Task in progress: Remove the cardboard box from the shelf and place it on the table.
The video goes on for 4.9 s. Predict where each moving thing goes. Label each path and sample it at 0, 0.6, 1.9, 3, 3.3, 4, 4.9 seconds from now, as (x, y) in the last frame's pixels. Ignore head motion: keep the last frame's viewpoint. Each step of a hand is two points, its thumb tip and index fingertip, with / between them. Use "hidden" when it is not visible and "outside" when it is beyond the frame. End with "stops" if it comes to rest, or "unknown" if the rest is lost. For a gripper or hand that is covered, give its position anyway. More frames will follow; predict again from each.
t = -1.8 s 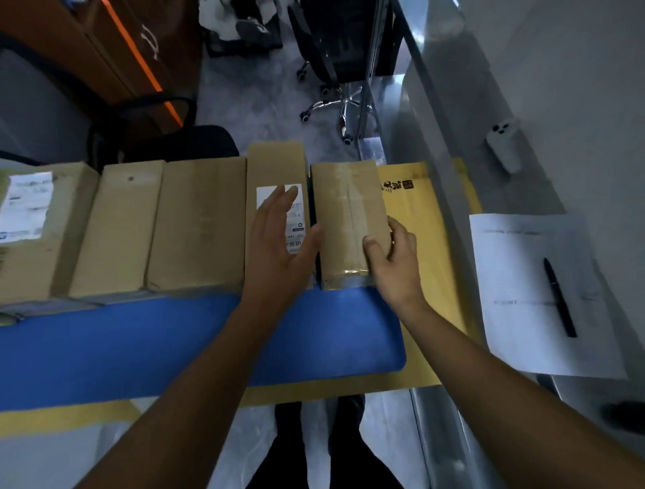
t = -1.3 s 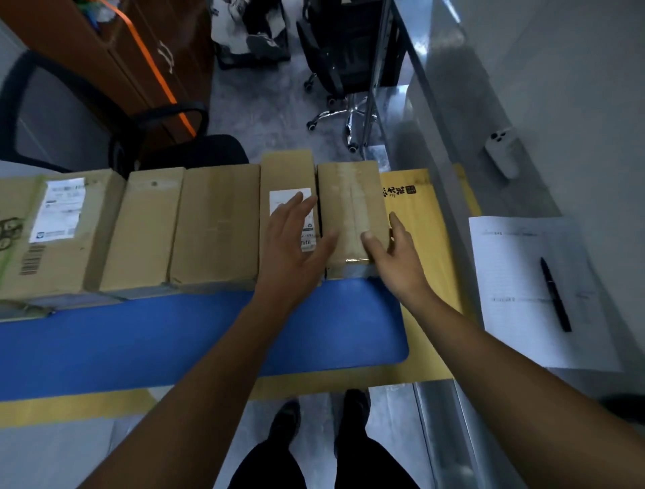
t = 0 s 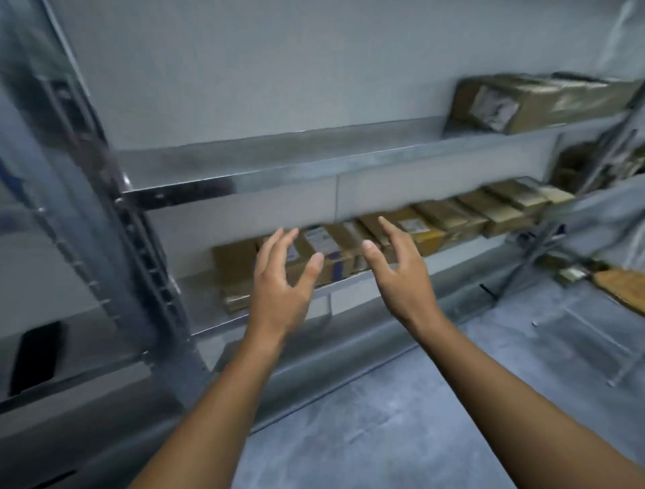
cardboard box with handwritten side label: (501, 104) (501, 104) (534, 103) (386, 431) outside hidden hidden
left hand: (319, 253)/(300, 230) (505, 138)/(485, 131) (538, 107)/(505, 97) outside outside unknown
right hand: (366, 242)/(377, 217) (564, 145)/(572, 134) (575, 111)/(559, 111) (404, 349)/(343, 319) outside unknown

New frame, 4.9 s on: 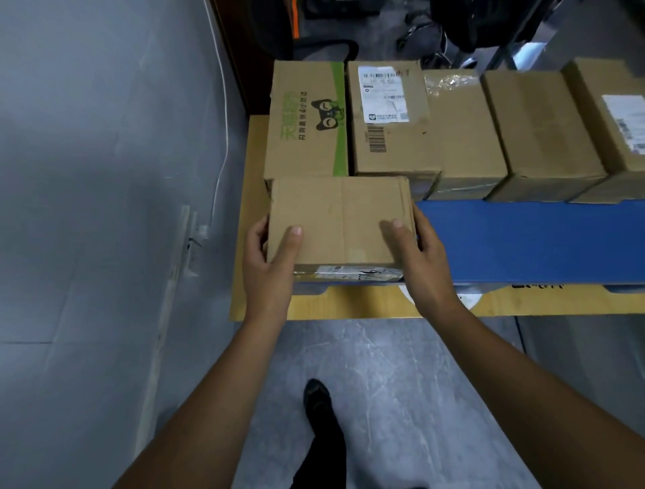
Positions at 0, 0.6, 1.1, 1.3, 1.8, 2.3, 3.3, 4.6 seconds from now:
left hand: (298, 229)/(279, 217) outside/(609, 329) unknown
right hand: (397, 220)/(400, 201) outside unknown

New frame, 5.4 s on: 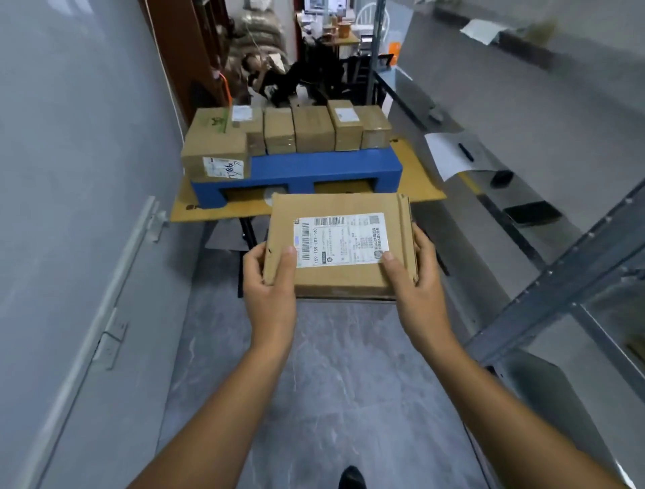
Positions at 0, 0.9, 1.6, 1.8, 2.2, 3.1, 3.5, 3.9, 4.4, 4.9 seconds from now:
cardboard box with 705 sticker: (341, 244) (290, 155) (281, 150) stops
left hand: (291, 250)/(278, 244) (261, 143)/(256, 147) (266, 131)/(249, 130) (261, 129)/(246, 128) (262, 122)/(251, 121) (513, 232)/(532, 213) unknown
right hand: (388, 252)/(411, 221) (304, 139)/(316, 133) (299, 135)/(308, 137) (295, 134)/(302, 135) (299, 128)/(312, 131) (556, 273)/(623, 275) unknown

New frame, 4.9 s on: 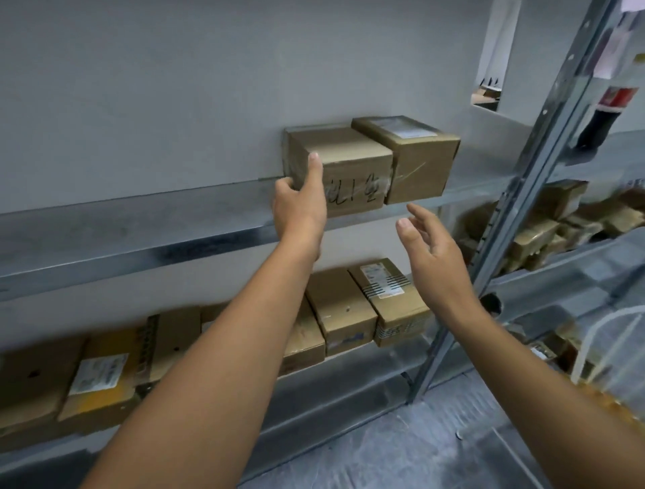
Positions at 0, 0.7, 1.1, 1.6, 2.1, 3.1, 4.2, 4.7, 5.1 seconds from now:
plain cardboard box with black handwriting: (338, 168) (347, 168) (361, 214) (271, 332) outside hidden hidden hidden hidden
left hand: (313, 150)/(303, 178) (323, 165)/(285, 163) (328, 251)/(296, 230) (240, 381)/(189, 341) outside unknown
right hand: (404, 218)/(409, 200) (395, 202)/(413, 183) (406, 235)/(406, 208) (321, 342)/(315, 296) outside unknown

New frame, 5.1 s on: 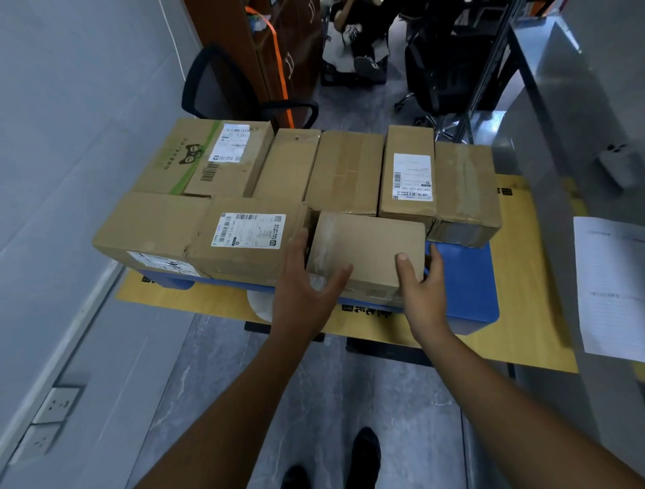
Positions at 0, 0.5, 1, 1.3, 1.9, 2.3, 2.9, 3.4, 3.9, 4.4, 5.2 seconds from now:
left hand: (350, 264)/(307, 231) (342, 275)/(312, 236) outside/(464, 373) unknown
right hand: (402, 253)/(431, 242) (409, 255)/(440, 242) outside unknown

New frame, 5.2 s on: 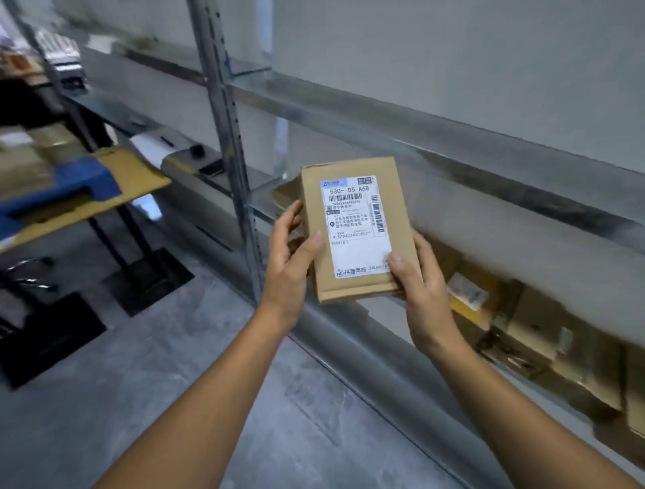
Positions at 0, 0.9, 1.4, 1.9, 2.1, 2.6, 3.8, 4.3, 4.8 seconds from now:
cardboard box with blue-marked shipping label: (357, 228) (116, 157) (85, 133) (76, 138) (71, 140) (71, 150) hidden hidden hidden
left hand: (322, 231)/(303, 201) (78, 161)/(68, 169) (67, 136)/(51, 149) (63, 137)/(50, 154) (58, 141)/(37, 152) (50, 139)/(25, 148) (200, 155)/(204, 156) (247, 183)/(250, 181) (287, 181)/(282, 182)
right hand: (388, 252)/(397, 225) (149, 140)/(168, 131) (100, 128)/(112, 118) (91, 131)/(96, 125) (85, 133)/(92, 128) (81, 138)/(92, 135) (213, 162)/(240, 167) (270, 189)/(291, 193) (289, 181)/(311, 189)

